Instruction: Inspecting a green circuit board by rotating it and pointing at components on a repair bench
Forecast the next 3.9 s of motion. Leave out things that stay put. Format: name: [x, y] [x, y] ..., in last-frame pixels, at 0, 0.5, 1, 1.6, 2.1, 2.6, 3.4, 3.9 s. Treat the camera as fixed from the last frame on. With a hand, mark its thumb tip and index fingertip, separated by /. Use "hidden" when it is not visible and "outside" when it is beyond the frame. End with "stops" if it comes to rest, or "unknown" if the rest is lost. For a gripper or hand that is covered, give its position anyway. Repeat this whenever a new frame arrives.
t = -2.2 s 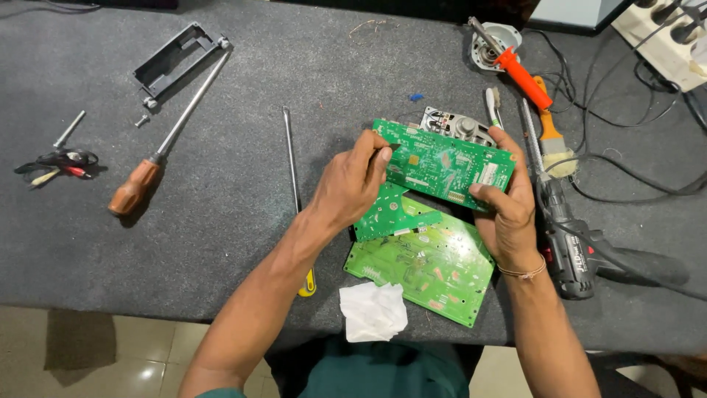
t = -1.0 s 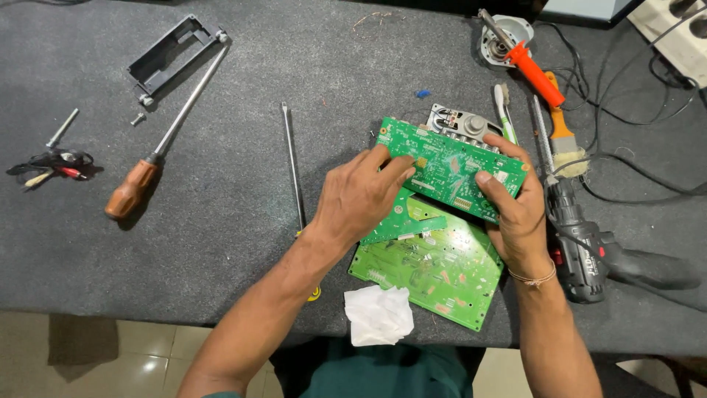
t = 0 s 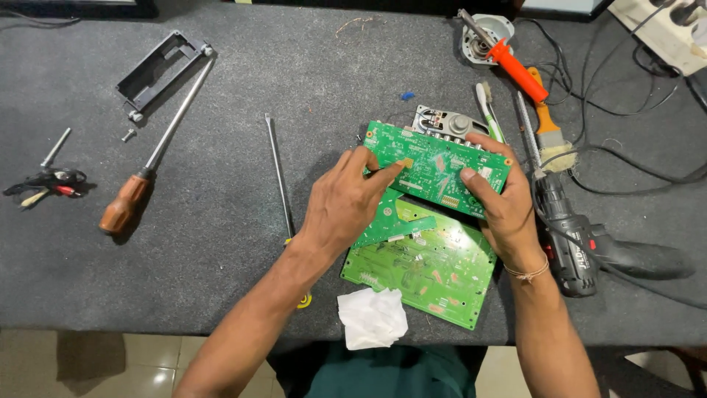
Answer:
left hand: [385, 176]/[398, 171] [371, 185]/[394, 179] [371, 184]/[391, 180] [369, 182]/[392, 180] [368, 181]/[392, 174] [369, 184]/[387, 171] [376, 179]/[389, 172] [374, 180]/[387, 174]

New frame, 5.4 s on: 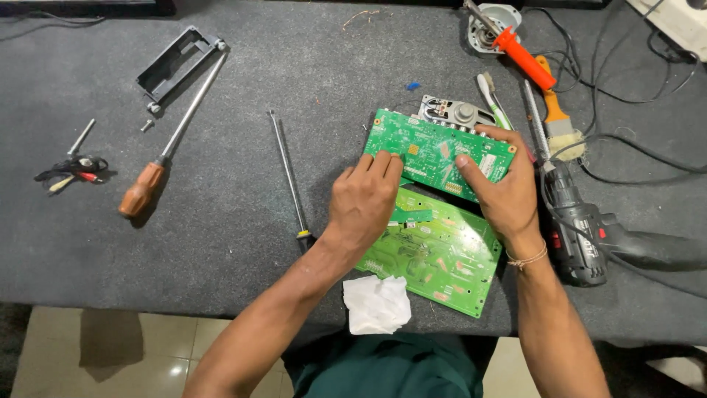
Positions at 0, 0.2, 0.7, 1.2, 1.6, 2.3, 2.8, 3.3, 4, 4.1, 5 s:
small flat scraper blade: hidden hidden hidden [394, 147] [385, 172] [379, 176] [403, 196] [427, 183] [427, 183] [424, 185] [435, 185]
left hand: [386, 167]/[395, 164] [388, 168]/[397, 162] [384, 171]/[399, 164] [392, 155]/[394, 148] [396, 156]/[405, 152] [392, 152]/[408, 173] [413, 190]/[434, 201] [422, 183]/[426, 203] [424, 181]/[425, 219] [424, 185]/[428, 220] [423, 182]/[442, 216]
right hand: [461, 162]/[481, 129] [462, 160]/[483, 128] [463, 159]/[484, 127] [464, 158]/[485, 121] [461, 152]/[510, 111] [463, 152]/[498, 121] [417, 193]/[422, 172] [441, 182]/[437, 180] [433, 186]/[432, 166] [431, 186]/[429, 170] [454, 174]/[452, 167]

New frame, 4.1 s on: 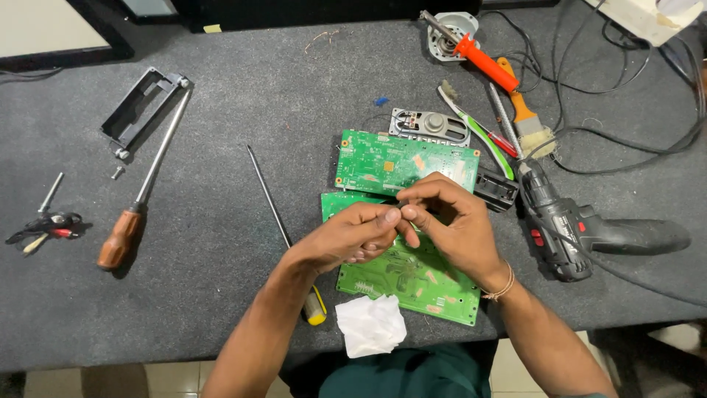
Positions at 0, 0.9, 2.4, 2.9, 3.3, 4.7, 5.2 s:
rectangular green circuit board: [407, 166] [407, 166] [410, 173] [420, 186] stops
small flat scraper blade: [399, 208] [410, 206] [420, 177] hidden hidden hidden hidden
left hand: [398, 208]/[407, 242] [397, 205]/[421, 234] [349, 170]/[348, 166] [360, 174]/[346, 196] [363, 178]/[348, 195] [369, 187]/[352, 190] [368, 187]/[352, 189]
right hand: [405, 208]/[401, 192] [426, 194]/[424, 186] [418, 195]/[408, 170] [397, 206]/[385, 199] [393, 206]/[386, 203] [396, 193]/[384, 189] [394, 198]/[383, 193]

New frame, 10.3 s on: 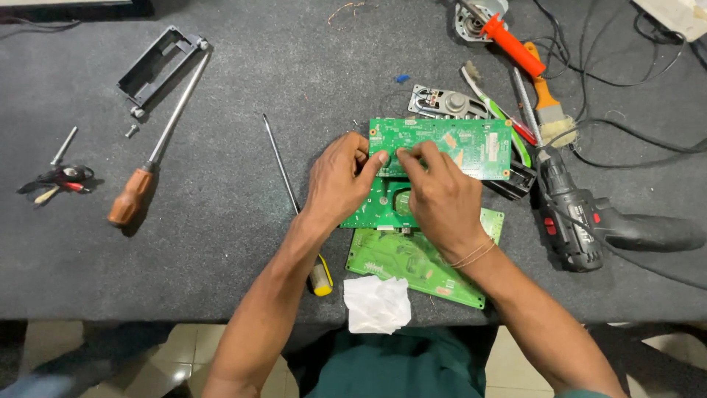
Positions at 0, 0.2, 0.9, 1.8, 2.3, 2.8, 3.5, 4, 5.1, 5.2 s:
small flat scraper blade: hidden hidden hidden hidden [432, 150] [396, 161] [381, 160] hidden hidden hidden
left hand: [384, 157]/[367, 159] [384, 156]/[367, 159] [384, 157]/[366, 158] [384, 158]/[367, 158] [373, 143]/[357, 136] [400, 164]/[385, 162] [372, 171]/[377, 167] [380, 158]/[371, 170] [387, 158]/[375, 170] [386, 158]/[375, 172]
right hand: [422, 168]/[400, 156] [423, 165]/[404, 154] [421, 170]/[403, 157] [419, 168]/[401, 154] [435, 153]/[425, 136] [401, 198]/[403, 128] [442, 149]/[422, 132] [418, 111]/[418, 103] [405, 119]/[412, 110] [405, 120]/[411, 108]

